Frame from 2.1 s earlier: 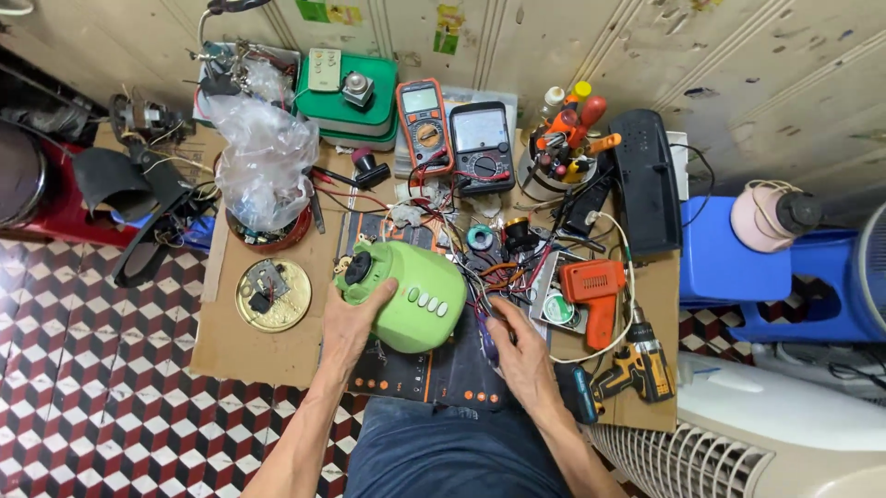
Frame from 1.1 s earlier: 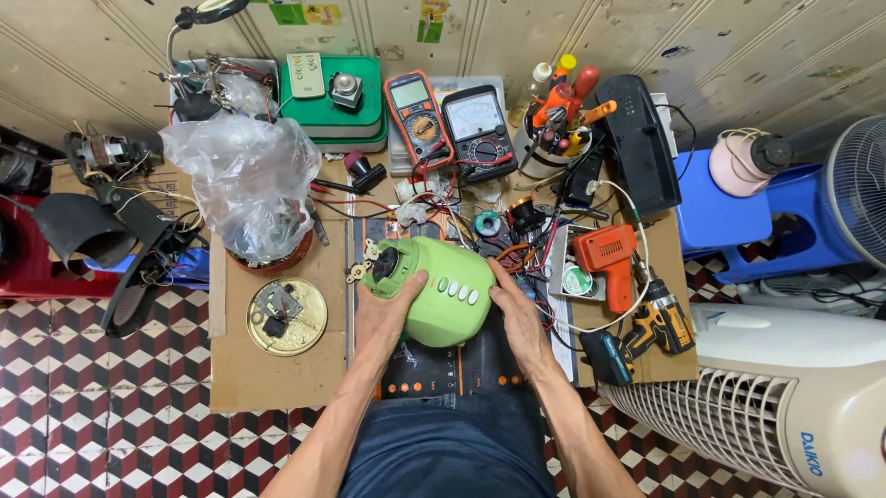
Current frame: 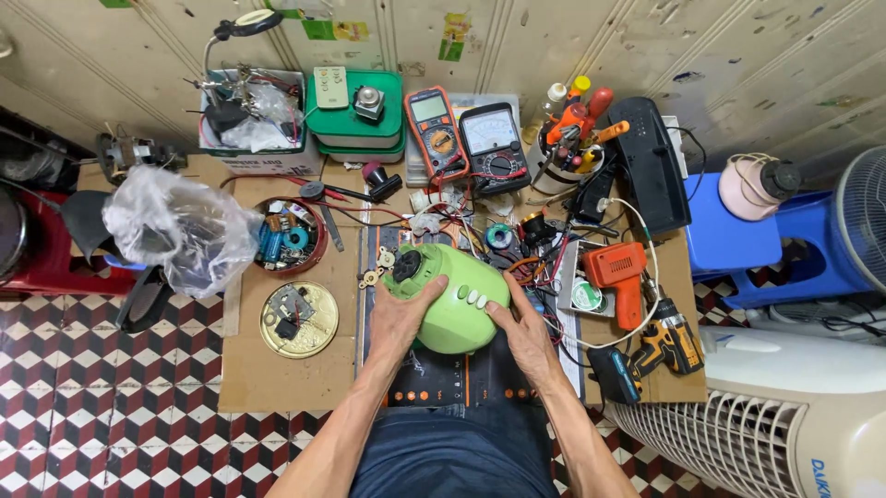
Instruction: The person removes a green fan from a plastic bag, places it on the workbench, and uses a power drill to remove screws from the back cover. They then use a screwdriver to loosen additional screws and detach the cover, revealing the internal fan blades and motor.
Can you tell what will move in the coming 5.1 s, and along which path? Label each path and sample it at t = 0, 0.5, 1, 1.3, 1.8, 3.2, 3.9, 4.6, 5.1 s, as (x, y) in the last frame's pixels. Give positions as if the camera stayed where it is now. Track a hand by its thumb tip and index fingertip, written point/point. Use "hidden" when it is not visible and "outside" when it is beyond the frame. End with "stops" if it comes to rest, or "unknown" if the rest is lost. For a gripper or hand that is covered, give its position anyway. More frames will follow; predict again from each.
left hand: (443, 283)/(401, 271) (436, 280)/(403, 268) (438, 278)/(399, 266) (436, 279)/(398, 268) (437, 280)/(397, 267) (439, 277)/(399, 269) (444, 304)/(391, 272) (450, 316)/(390, 265) (451, 322)/(389, 276)
right hand: (489, 304)/(505, 274) (493, 312)/(502, 274) (488, 307)/(503, 271) (486, 305)/(501, 273) (484, 304)/(502, 273) (485, 303)/(503, 272) (495, 344)/(497, 299) (488, 342)/(483, 306) (505, 333)/(504, 297)

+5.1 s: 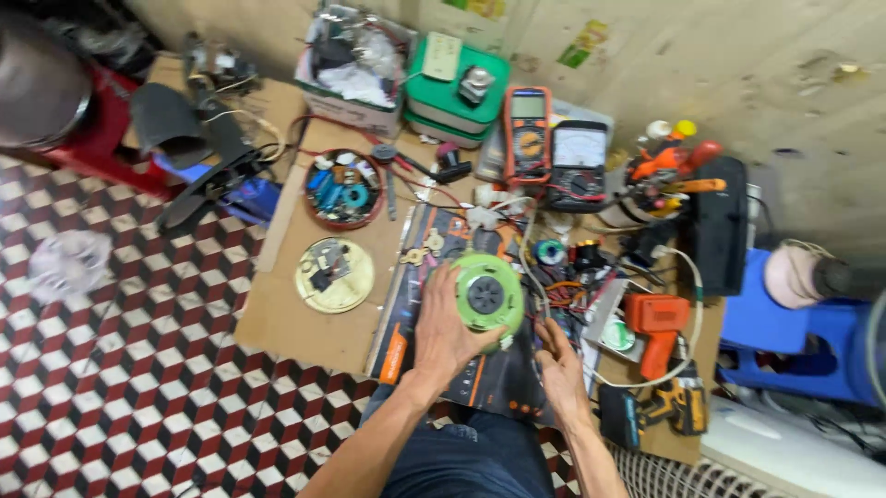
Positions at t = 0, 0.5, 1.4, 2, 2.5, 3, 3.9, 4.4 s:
white power cord with plug: (695, 329) (658, 379) (711, 347) (749, 333) (568, 243) (480, 228) (383, 223) (385, 246)
left hand: (501, 332)/(455, 268) (584, 302)/(574, 267) (627, 283)/(638, 248) (651, 274)/(651, 255) (591, 309)/(574, 293) (436, 207)/(461, 190) (359, 239)/(356, 209) (498, 305)/(478, 257)
right hand: (542, 355)/(549, 319) (716, 270)/(724, 259) (687, 247)/(686, 258) (747, 233)/(729, 239) (578, 253)/(562, 238) (537, 279)/(540, 208) (534, 215)/(526, 161) (543, 338)/(554, 312)

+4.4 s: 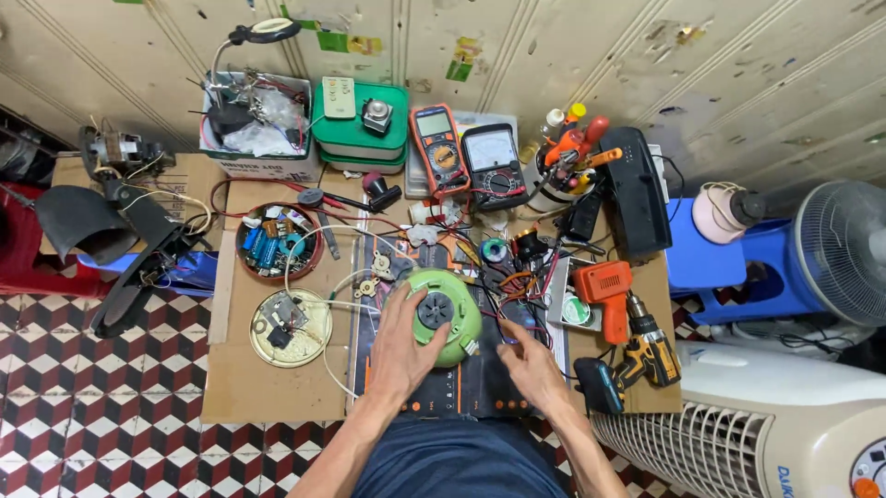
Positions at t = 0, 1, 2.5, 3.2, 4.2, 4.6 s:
green blender motor base: (439, 317) (433, 318) (559, 324) (429, 321) (440, 317) (438, 319)
left hand: (447, 328)/(418, 288) (414, 314)/(390, 292) (424, 355)/(420, 321) (380, 309)/(380, 296) (457, 312)/(461, 291) (489, 312)/(487, 321)
right hand: (499, 346)/(503, 318) (500, 326)/(493, 313) (581, 339)/(571, 324) (461, 303)/(481, 282) (577, 334)/(562, 345) (622, 360)/(622, 363)

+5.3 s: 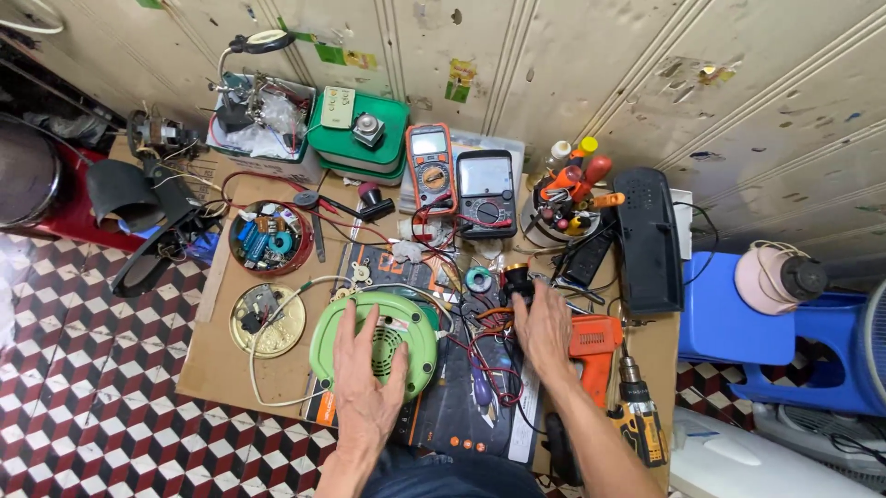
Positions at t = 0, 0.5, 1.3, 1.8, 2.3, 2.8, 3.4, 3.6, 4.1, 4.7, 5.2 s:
black headlamp with orange rim: (518, 282) (556, 277) (420, 342) (380, 286) (365, 298) (351, 316) (355, 327) (354, 335) (352, 336) (349, 333) (337, 370)
left hand: (404, 350)/(371, 307) (387, 379)/(365, 344) (405, 368)/(412, 316) (375, 315)/(375, 269) (373, 325)/(355, 267) (369, 335)/(337, 280) (374, 343)/(338, 289) (376, 350)/(341, 295) (375, 350)/(340, 295) (371, 348)/(334, 293) (356, 389)/(323, 332)
right hand: (519, 300)/(540, 284) (542, 285)/(570, 277) (429, 338)/(414, 323) (400, 296)/(402, 264) (444, 369)/(454, 347) (431, 361)/(444, 332) (436, 362)/(444, 329) stops

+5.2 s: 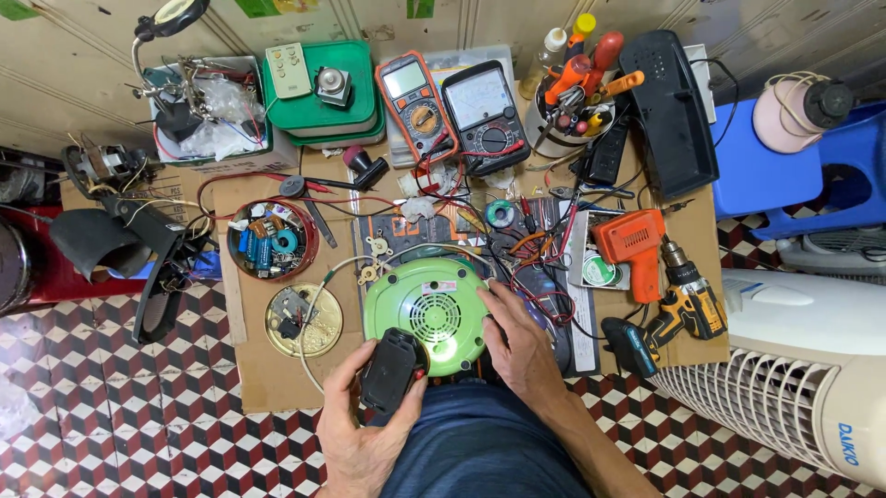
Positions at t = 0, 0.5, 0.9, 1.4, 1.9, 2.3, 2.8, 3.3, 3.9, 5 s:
black headlamp with orange rim: (392, 371) (388, 396) (385, 425) (397, 450) (398, 455) (399, 456) (371, 443) (342, 386) (372, 366) (433, 399)
left hand: (422, 385)/(365, 344) (418, 413)/(363, 373) (416, 440)/(360, 406) (426, 462)/(379, 439) (428, 463)/(375, 444) (430, 465)/(377, 443) (398, 452)/(335, 439) (367, 406)/(300, 379) (393, 390)/(337, 352) (458, 426)/(422, 375)
right hand: (487, 322)/(483, 288) (484, 328)/(481, 293) (491, 335)/(501, 296) (499, 358)/(510, 318) (491, 364)/(499, 323) (488, 365)/(496, 323) (489, 364)/(497, 322) (497, 358)/(516, 313) (506, 356)/(523, 310) (504, 367)/(520, 324)

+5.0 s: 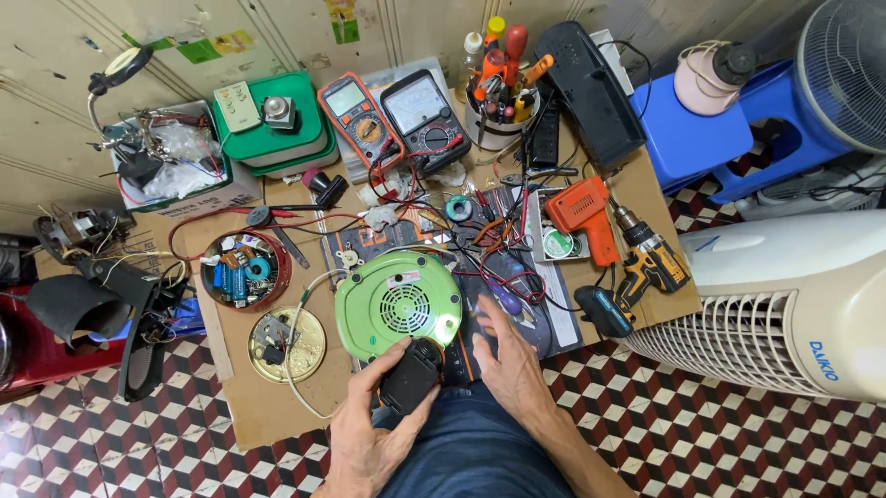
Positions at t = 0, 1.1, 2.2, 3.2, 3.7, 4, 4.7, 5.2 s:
black headlamp with orange rim: (411, 378) (464, 199) (486, 173) stops
yellow and black cordless drill: (638, 271) (631, 282) hidden (543, 374) (519, 359) (503, 368) (511, 371) (519, 360)
left hand: (435, 393)/(390, 349) (460, 178)/(462, 185) (502, 267)/(490, 229) (379, 282)/(359, 258) stops
right hand: (480, 340)/(487, 297) (618, 280)/(618, 282) unknown

